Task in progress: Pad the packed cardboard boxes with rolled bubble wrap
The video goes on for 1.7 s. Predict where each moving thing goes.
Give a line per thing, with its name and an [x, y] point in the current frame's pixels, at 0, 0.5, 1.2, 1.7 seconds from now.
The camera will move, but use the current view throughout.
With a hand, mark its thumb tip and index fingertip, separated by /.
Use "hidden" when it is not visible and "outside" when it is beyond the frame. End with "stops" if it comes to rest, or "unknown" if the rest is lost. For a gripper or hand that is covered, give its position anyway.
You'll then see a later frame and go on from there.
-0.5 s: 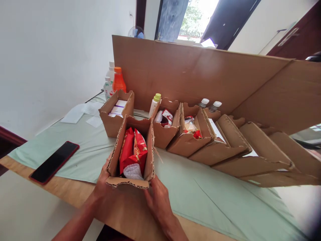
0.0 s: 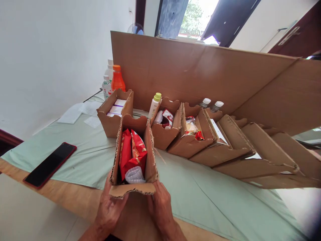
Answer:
small bubble wrap roll: [134, 175] [140, 157] hidden hidden
cardboard box of red snack bags: [134, 158] [141, 141] [140, 118] [140, 118]
right hand: [152, 188]/[145, 176] [152, 169]/[148, 160] [149, 168]/[144, 164] [148, 167]/[143, 166]

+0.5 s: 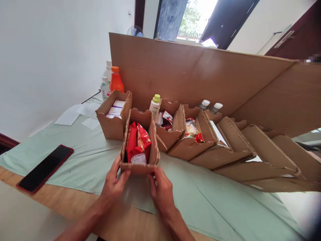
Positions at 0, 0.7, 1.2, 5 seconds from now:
cardboard box of red snack bags: [140, 143] [138, 120] stops
left hand: [128, 166]/[124, 153] [135, 149]/[137, 140] [107, 122]/[110, 123] [112, 135]/[116, 132]
right hand: [152, 172]/[147, 162] [148, 171]/[144, 166] [147, 170]/[142, 168] unknown

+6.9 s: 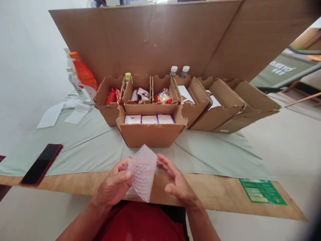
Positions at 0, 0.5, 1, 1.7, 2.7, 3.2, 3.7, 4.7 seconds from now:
long bubble wrap sheet: [142, 173] [128, 187] [150, 165] [154, 167] [142, 176] [145, 186] [148, 174] [147, 173]
left hand: [130, 171]/[132, 172] [107, 171]/[111, 174] [120, 166]/[121, 153] [125, 162]/[124, 156] [117, 174]/[115, 164] [123, 168]/[124, 174] [128, 175]/[136, 169] [120, 206]/[126, 175]
right hand: [165, 187]/[156, 158] [160, 195]/[157, 188] [179, 161]/[178, 156] [190, 172]/[189, 164] [166, 181]/[161, 182] [178, 164]/[176, 164] [158, 178]/[151, 173] [185, 197]/[178, 195]

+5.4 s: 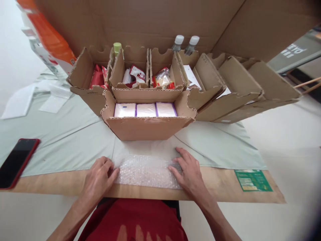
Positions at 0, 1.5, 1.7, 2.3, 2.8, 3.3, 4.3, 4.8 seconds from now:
long bubble wrap sheet: [147, 171] [209, 185] [208, 197] [227, 219] [186, 191] [170, 181] [160, 90] [154, 107]
left hand: [115, 167]/[112, 171] [178, 196]/[187, 197] [198, 227]/[197, 223] [166, 191]/[169, 196] [137, 172]/[145, 161] [131, 174]/[136, 166] [98, 90]/[111, 89] [126, 107]/[127, 107]
right hand: [171, 163]/[173, 162] [203, 201]/[203, 184] [213, 204]/[213, 188] [229, 199]/[228, 187] [193, 172]/[192, 157] [224, 182]/[222, 171] [209, 92]/[211, 90] [182, 103]/[183, 104]

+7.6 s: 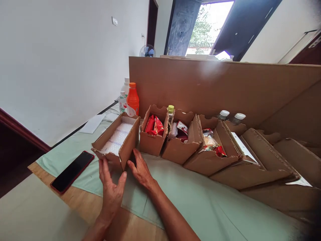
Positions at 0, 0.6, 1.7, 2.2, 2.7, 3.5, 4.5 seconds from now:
cardboard box of white and purple packs: [117, 141] [134, 126] stops
long bubble wrap sheet: [117, 137] [137, 119] stops
bubble wrap piece: hidden hidden hidden hidden outside outside [177, 219]
left hand: [124, 171]/[103, 157] [149, 185]/[141, 172] unknown
right hand: [128, 162]/[131, 150] [158, 164]/[147, 159] outside outside outside outside outside

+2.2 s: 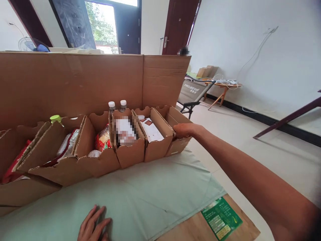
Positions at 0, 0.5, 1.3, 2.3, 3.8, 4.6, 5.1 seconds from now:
bubble wrap piece: hidden [182, 119] outside outside [83, 232] [81, 228] [91, 220]
right hand: [169, 125]/[173, 127] [189, 104]/[189, 115] outside [156, 191]/[152, 188] [146, 104]/[148, 103] unknown

